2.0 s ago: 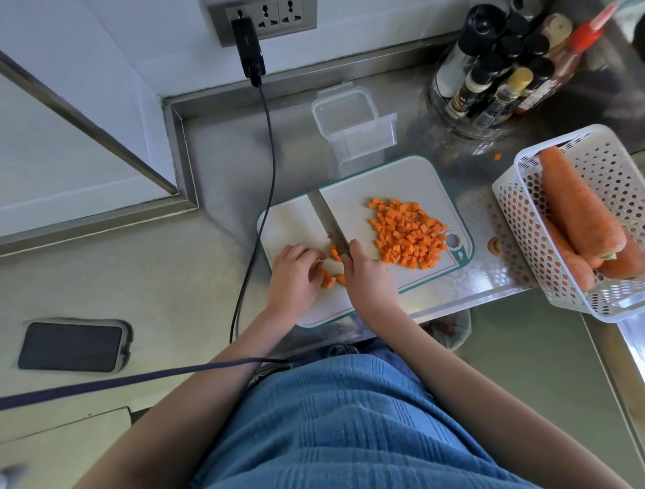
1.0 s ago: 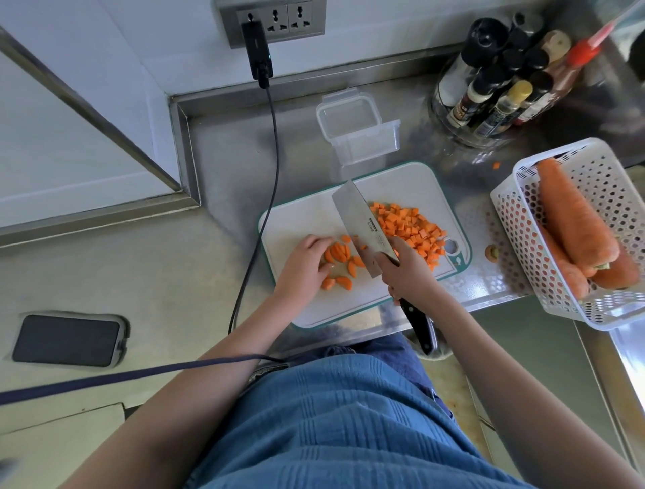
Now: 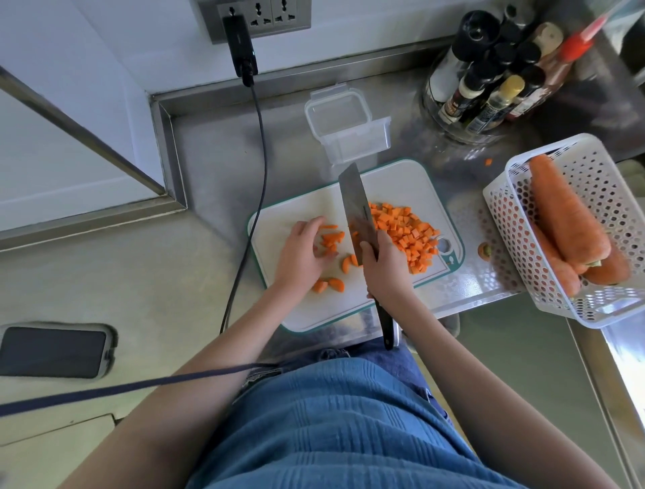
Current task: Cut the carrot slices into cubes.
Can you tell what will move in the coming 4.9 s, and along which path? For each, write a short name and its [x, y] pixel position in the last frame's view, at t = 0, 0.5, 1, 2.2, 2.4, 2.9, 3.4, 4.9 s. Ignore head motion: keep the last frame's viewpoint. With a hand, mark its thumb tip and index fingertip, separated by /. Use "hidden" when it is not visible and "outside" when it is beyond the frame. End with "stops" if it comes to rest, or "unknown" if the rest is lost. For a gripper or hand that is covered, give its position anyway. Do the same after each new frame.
kitchen knife with black handle: [361, 221] [346, 217] [338, 210] [335, 215] [345, 212] [327, 215] [318, 209] [382, 205]
bunch of carrot slices: [332, 240] [330, 235] [327, 234] [324, 235] [324, 235] [323, 235] [320, 240] [358, 221]
left hand: [334, 250]/[327, 221] [328, 245]/[326, 225] [328, 242]/[327, 227] [319, 244]/[320, 231] [322, 243]/[317, 221] [318, 243]/[317, 229] [307, 247]/[305, 234] [373, 241]/[365, 229]
right hand: [366, 242]/[367, 248] [351, 245]/[353, 252] [345, 239]/[354, 241] [351, 241]/[352, 236] [353, 239]/[357, 240] [345, 248]/[346, 237] [332, 245]/[336, 235] [385, 225]/[377, 229]

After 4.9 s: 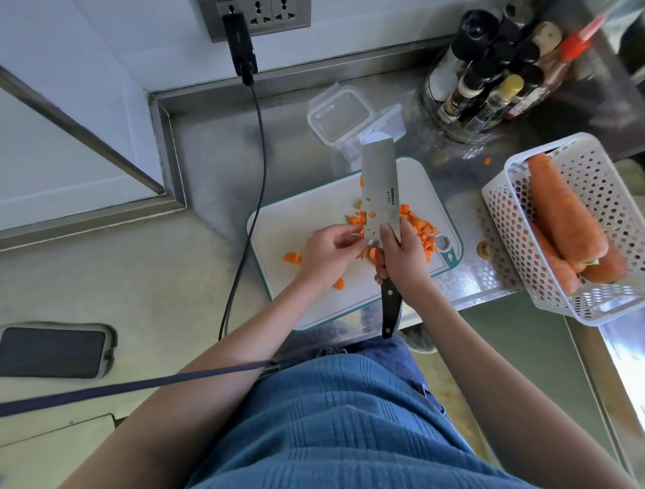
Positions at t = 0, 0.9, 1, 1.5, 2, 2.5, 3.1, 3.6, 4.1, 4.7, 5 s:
kitchen knife with black handle: [382, 204] [406, 213] [407, 213] [407, 213] [406, 225] [373, 239] [394, 241] [387, 242] [383, 243] [362, 251] [348, 248]
pile of diced carrot: [415, 230] [384, 234] [383, 236] [382, 235] [402, 236] stops
left hand: [373, 240]/[365, 228] [345, 250]/[371, 221] [342, 236]/[365, 205] [339, 229]/[368, 192] [327, 235]/[342, 211] [331, 293]/[324, 255] [325, 273]/[326, 256] [324, 268]/[327, 260] [335, 282]/[344, 264] [333, 285]/[329, 262] [323, 277]/[323, 269]
right hand: [386, 224]/[377, 228] [407, 233]/[401, 238] [409, 232]/[404, 238] [411, 235]/[409, 245] [410, 244]/[415, 260] [383, 262]/[392, 274] [398, 263]/[401, 277] [391, 264]/[397, 279] [389, 265]/[394, 279] [370, 274]/[377, 285] [358, 276]/[365, 286]

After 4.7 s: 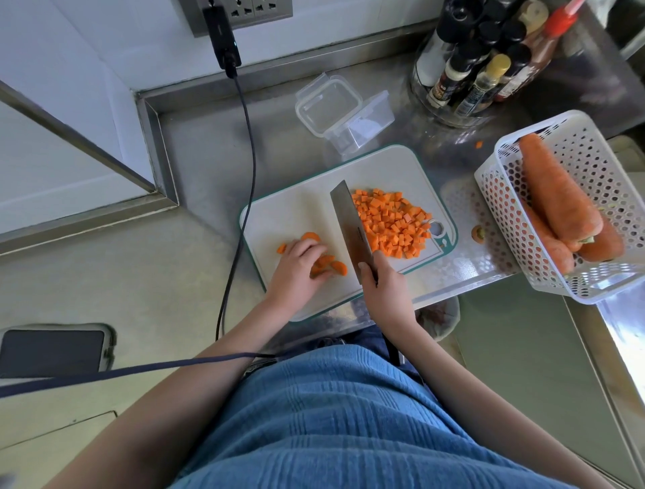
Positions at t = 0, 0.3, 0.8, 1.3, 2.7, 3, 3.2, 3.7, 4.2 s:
kitchen knife with black handle: [355, 240] [341, 238] [359, 234] [357, 235] [347, 226] [333, 225] [327, 225] [333, 224] [324, 225]
left hand: [328, 275]/[323, 253] [318, 269]/[318, 260] [319, 257]/[324, 247] [331, 282]/[329, 256] [327, 270]/[328, 252] [328, 267]/[325, 264] [327, 266]/[321, 271] [320, 272]/[319, 268] [321, 273]/[324, 266]
right hand: [364, 263]/[371, 273] [352, 265]/[359, 275] [365, 255]/[369, 269] [363, 257]/[368, 270] [354, 250]/[358, 261] [344, 255]/[349, 263] [342, 260]/[344, 264] [343, 254]/[348, 262] [335, 255]/[341, 263]

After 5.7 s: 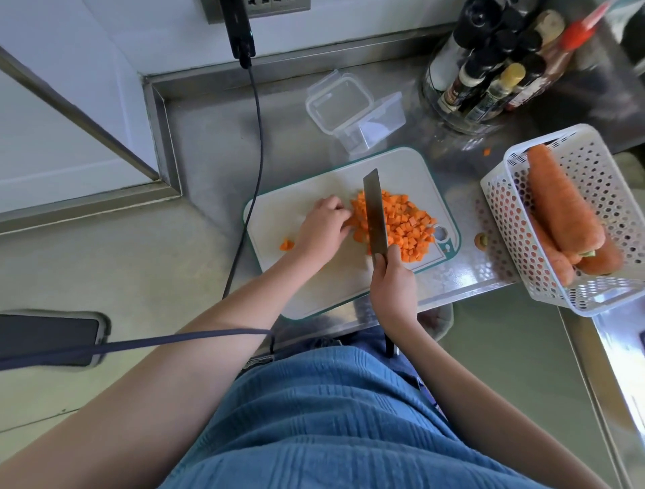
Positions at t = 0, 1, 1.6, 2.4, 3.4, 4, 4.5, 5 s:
kitchen knife with black handle: [377, 222] [354, 231] [331, 231] [333, 223] [339, 213] [297, 233] [330, 223] [290, 237]
carrot slice: [287, 245] [287, 245] [287, 245] [287, 245] [290, 253] [293, 263] [292, 265] [292, 270]
left hand: [350, 228]/[346, 222] [317, 272]/[318, 252] [323, 259]/[320, 255] [311, 272]/[312, 267] [282, 257]/[286, 246] [291, 275]/[291, 268] [291, 270]/[291, 262] [281, 269]/[282, 265]
right hand: [379, 254]/[382, 262] [360, 259]/[363, 266] [340, 260]/[345, 270] [342, 255]/[347, 264] [347, 246]/[349, 254] [315, 264]/[318, 250] [342, 253]/[345, 256] [310, 269]/[316, 268]

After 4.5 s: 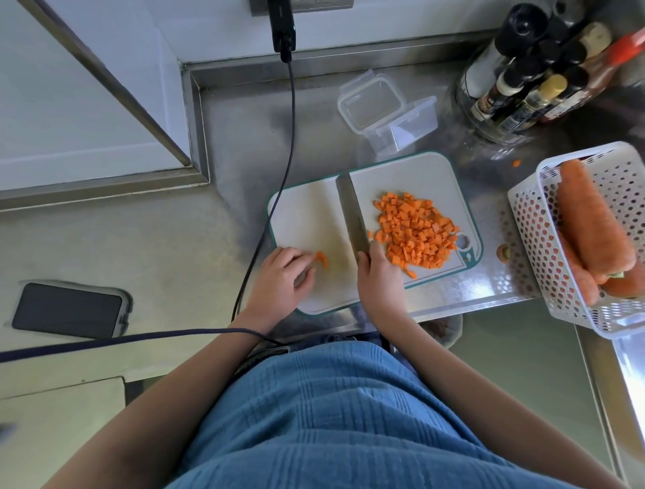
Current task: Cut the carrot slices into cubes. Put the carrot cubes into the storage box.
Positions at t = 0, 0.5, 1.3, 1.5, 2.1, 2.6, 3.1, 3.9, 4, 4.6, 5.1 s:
kitchen knife with black handle: [354, 222] [313, 232] [359, 230] [333, 242] [405, 223] [466, 200] [456, 212] [482, 210] [483, 215] [490, 239] [463, 244]
clear plastic storage box with hinged lid: [392, 116] [392, 116] [392, 116] [392, 116] [392, 116] [392, 116] [392, 116] [373, 117] [353, 144] [307, 217] [319, 235]
left hand: [310, 265]/[311, 257] [301, 263]/[302, 259] [318, 266]/[306, 231] [310, 266]/[299, 232] [311, 269]/[299, 238] [317, 245]/[287, 221] [305, 238]/[273, 212] [378, 153]/[375, 161] [361, 193]/[357, 197] [361, 246]/[327, 261] [338, 214]/[319, 237]
right hand: [363, 253]/[365, 255] [330, 265]/[336, 266] [369, 257]/[373, 266] [345, 269]/[351, 278] [409, 245]/[410, 259] [472, 211]/[464, 233] [463, 227]/[456, 226] [488, 231]/[486, 254] [487, 234]/[490, 259] [494, 253]/[488, 275] [464, 259]/[463, 283]

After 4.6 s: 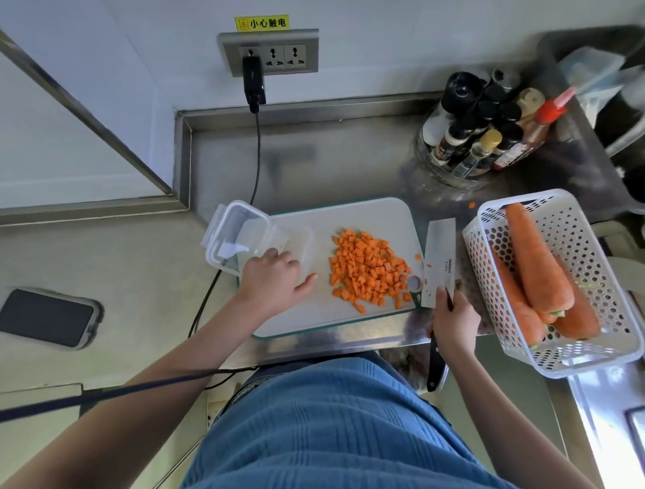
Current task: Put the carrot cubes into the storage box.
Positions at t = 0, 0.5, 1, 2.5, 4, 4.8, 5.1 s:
kitchen knife with black handle: [439, 272] [412, 276] [413, 277] [406, 254] [319, 243] [315, 238] [315, 238]
clear plastic storage box with hinged lid: [265, 243] [272, 259] [270, 232] [275, 231] [275, 231] [275, 231] [273, 237]
pile of diced carrot: [368, 268] [368, 268] [368, 268] [355, 252] stops
left hand: [311, 271]/[280, 283] [286, 241]/[268, 260] [288, 270]/[292, 259] [405, 270]/[401, 260] [289, 221]/[292, 226] [270, 251]/[270, 224] [262, 250]/[276, 231]
right hand: [443, 287]/[438, 307] [414, 290]/[411, 313] [414, 293]/[407, 313] [407, 289]/[389, 305] [334, 254]/[318, 275] [330, 249]/[316, 269] [330, 248]/[317, 268]

